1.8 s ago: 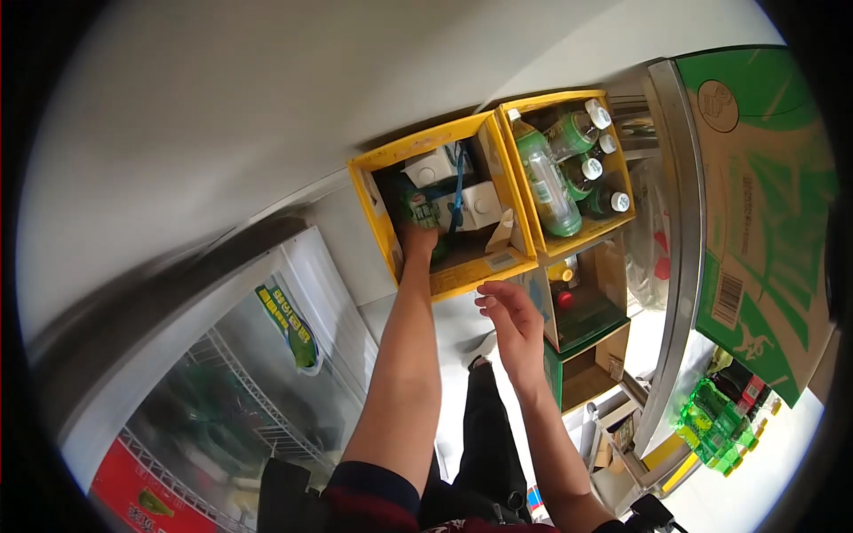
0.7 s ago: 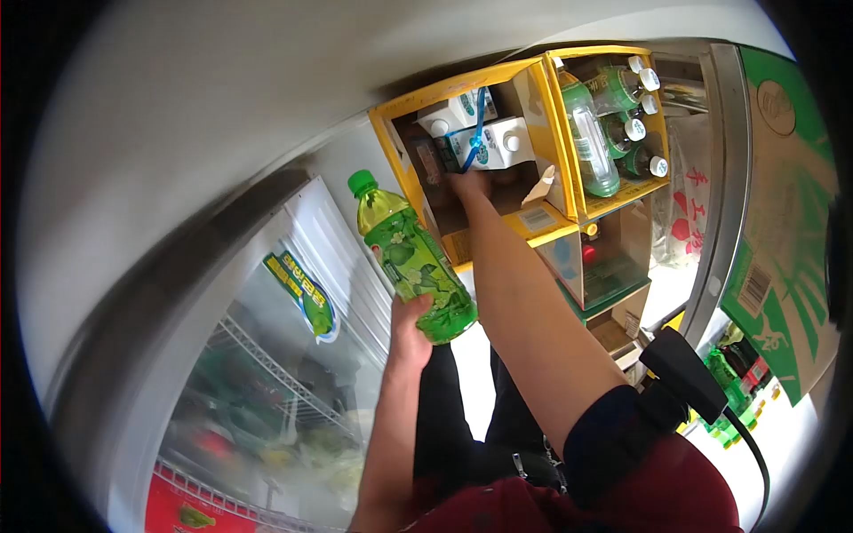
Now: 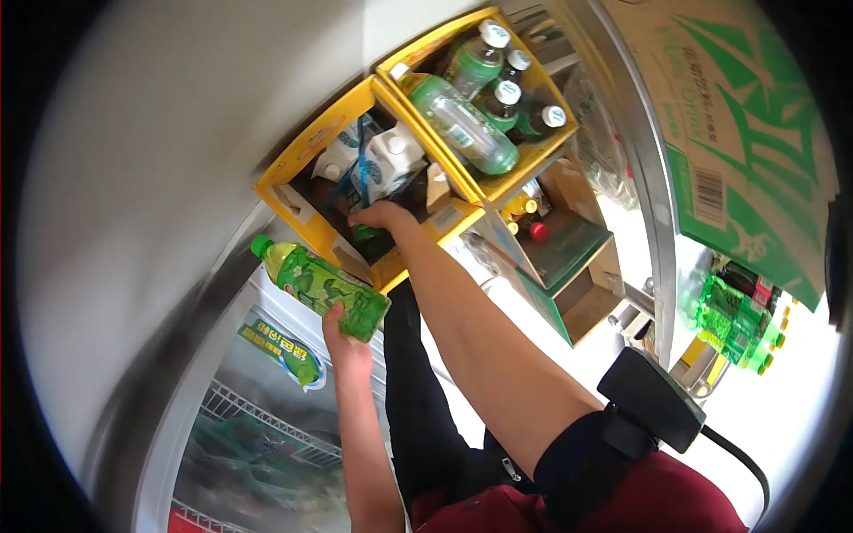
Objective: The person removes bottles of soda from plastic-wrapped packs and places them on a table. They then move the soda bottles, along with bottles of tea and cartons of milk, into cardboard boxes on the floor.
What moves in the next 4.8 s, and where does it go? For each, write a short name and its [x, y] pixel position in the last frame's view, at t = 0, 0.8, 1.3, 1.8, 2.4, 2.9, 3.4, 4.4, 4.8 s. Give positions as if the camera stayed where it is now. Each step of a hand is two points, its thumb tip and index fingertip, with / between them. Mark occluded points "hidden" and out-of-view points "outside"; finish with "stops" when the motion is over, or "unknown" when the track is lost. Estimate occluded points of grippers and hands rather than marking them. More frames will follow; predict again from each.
green tea bottle with green cap: [324, 288] [381, 353] [552, 382] [605, 325] [538, 281] stops
green tea bottle with green cap: [367, 233] [600, 327] [557, 258] [563, 272] stops
left hand: [336, 302]/[339, 284] [396, 368]/[384, 339] [559, 402]/[543, 377] [608, 359]/[595, 339] [558, 321]/[548, 304] [559, 319]/[545, 300] [564, 324]/[542, 309] [555, 309]/[534, 297] [543, 306]/[541, 295]
right hand: [349, 224]/[368, 211] [600, 365]/[605, 332] [545, 292]/[548, 281] [598, 328]/[591, 302] [528, 292]/[530, 263] [534, 282]/[534, 256] [567, 299]/[567, 290] [570, 285]/[567, 276] [589, 301]/[586, 293]

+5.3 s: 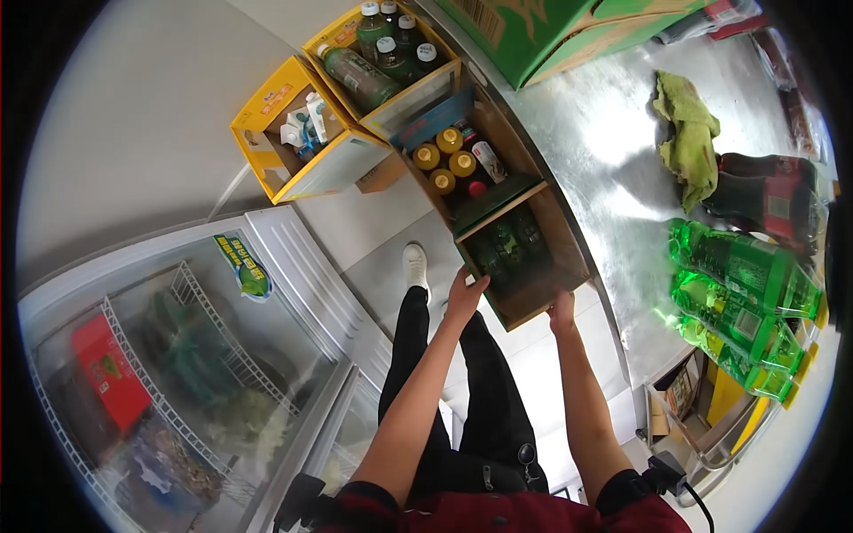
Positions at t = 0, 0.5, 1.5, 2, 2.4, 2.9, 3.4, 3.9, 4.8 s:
white milk carton: [317, 117] [317, 117] [317, 117] [317, 117] [318, 127] [321, 140] [292, 133] [277, 224] [253, 278]
left hand: [482, 277]/[474, 268] outside unknown

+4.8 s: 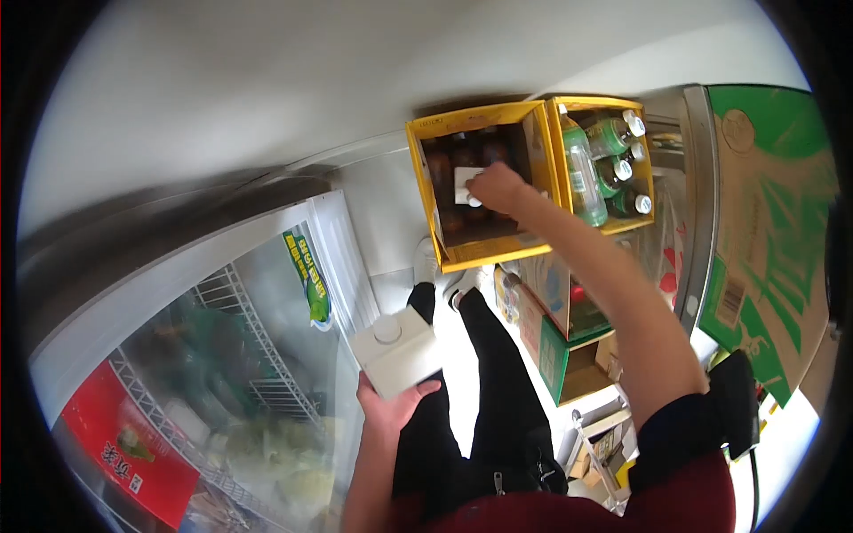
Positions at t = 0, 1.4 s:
white milk carton: [396, 352] [708, 355]
white milk carton: [471, 187] [758, 358]
left hand: [357, 368]/[396, 338] [712, 357]/[709, 359]
right hand: [478, 197]/[477, 194] [724, 396]/[721, 376]

